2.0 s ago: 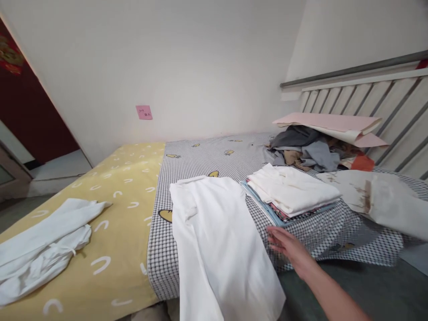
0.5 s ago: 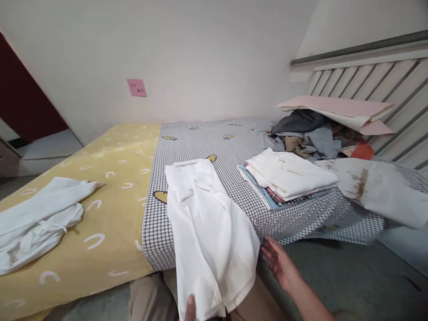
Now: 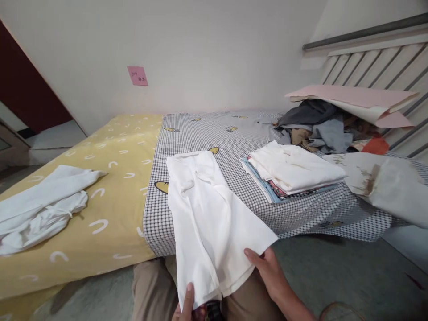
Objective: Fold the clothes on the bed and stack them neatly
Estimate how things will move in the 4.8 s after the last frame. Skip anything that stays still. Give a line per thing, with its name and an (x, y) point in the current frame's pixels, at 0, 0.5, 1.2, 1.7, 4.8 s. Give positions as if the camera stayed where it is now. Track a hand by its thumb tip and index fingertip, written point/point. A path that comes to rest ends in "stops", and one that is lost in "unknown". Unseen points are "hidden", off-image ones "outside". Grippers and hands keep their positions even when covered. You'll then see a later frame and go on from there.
white collared shirt: (211, 227) (205, 227) (207, 220) (207, 218) (205, 236)
right hand: (246, 247)/(248, 240) (254, 267)/(243, 266) (256, 276)/(246, 273) (267, 255)/(258, 257) (254, 303)/(248, 304)

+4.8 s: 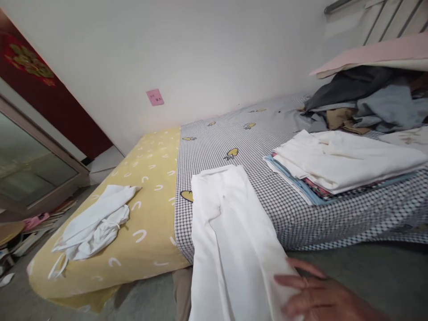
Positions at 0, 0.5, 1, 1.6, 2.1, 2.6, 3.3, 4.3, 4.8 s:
white collared shirt: (235, 245) (225, 201) (228, 197) (226, 201) (223, 201) stops
left hand: (189, 256)/(198, 254) (189, 182)/(196, 187) (218, 201)/(217, 190) (218, 200)/(217, 191) (202, 185)/(199, 179) (187, 212)/(193, 206) (217, 227)/(219, 217) (228, 197)/(223, 185) (228, 196)/(223, 185)
right hand: outside (239, 173)/(241, 174) unknown

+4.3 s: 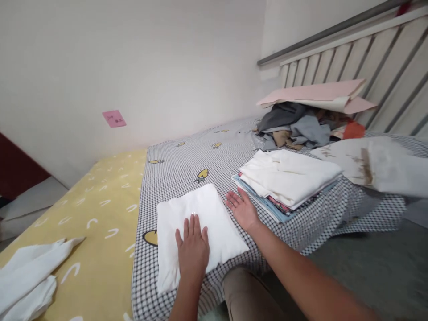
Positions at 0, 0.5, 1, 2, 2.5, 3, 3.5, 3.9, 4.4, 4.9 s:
left hand: (203, 229)/(197, 216) (203, 229)/(196, 216) (202, 229)/(197, 216) (203, 229)/(198, 217) (203, 230)/(197, 217) (206, 231)/(199, 218) (145, 263)/(154, 269) (167, 251)/(164, 268) (172, 242)/(158, 261) (166, 251)/(166, 263)
right hand: (232, 192)/(228, 192) (226, 212)/(226, 211) (220, 210)/(223, 216) (224, 211)/(230, 216) (211, 199)/(208, 188) (203, 215)/(201, 205) stops

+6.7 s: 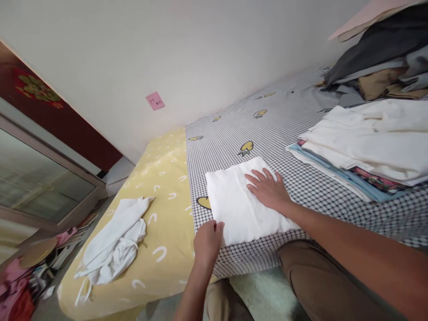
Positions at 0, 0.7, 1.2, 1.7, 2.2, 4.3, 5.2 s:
white collared shirt: (245, 202) (244, 202) (250, 202) (245, 201) (243, 200) (270, 226) (285, 143)
left hand: (223, 223)/(218, 234) (235, 206)/(233, 189) (239, 205)/(234, 192) (237, 205)/(233, 192) (235, 203)/(231, 192) (301, 277)/(294, 254) (221, 243)/(232, 227)
right hand: (249, 183)/(246, 175) (248, 184)/(245, 174) (252, 186)/(246, 176) (230, 183)/(227, 175) (236, 190)/(232, 180) (296, 243)/(277, 236) (279, 186)/(257, 173)

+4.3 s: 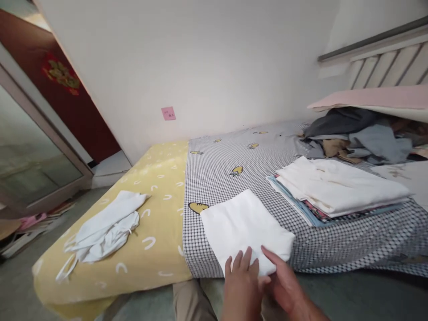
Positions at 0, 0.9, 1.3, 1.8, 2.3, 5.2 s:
white collared shirt: (244, 232) (261, 172) (240, 219) (242, 215) (241, 229) (335, 175)
left hand: (259, 272)/(258, 257) (205, 240)/(215, 230) (209, 237)/(214, 232) (230, 235)/(224, 241) (222, 247)/(218, 242) unknown
right hand: (259, 244)/(248, 241) (253, 200)/(241, 188) (250, 258)/(227, 229) (287, 229)/(284, 236) (287, 235)/(285, 236) (351, 192)/(345, 186)

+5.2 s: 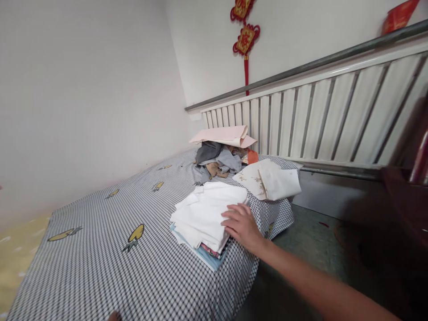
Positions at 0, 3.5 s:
right hand: (224, 225)/(220, 222) (250, 193)/(251, 185)

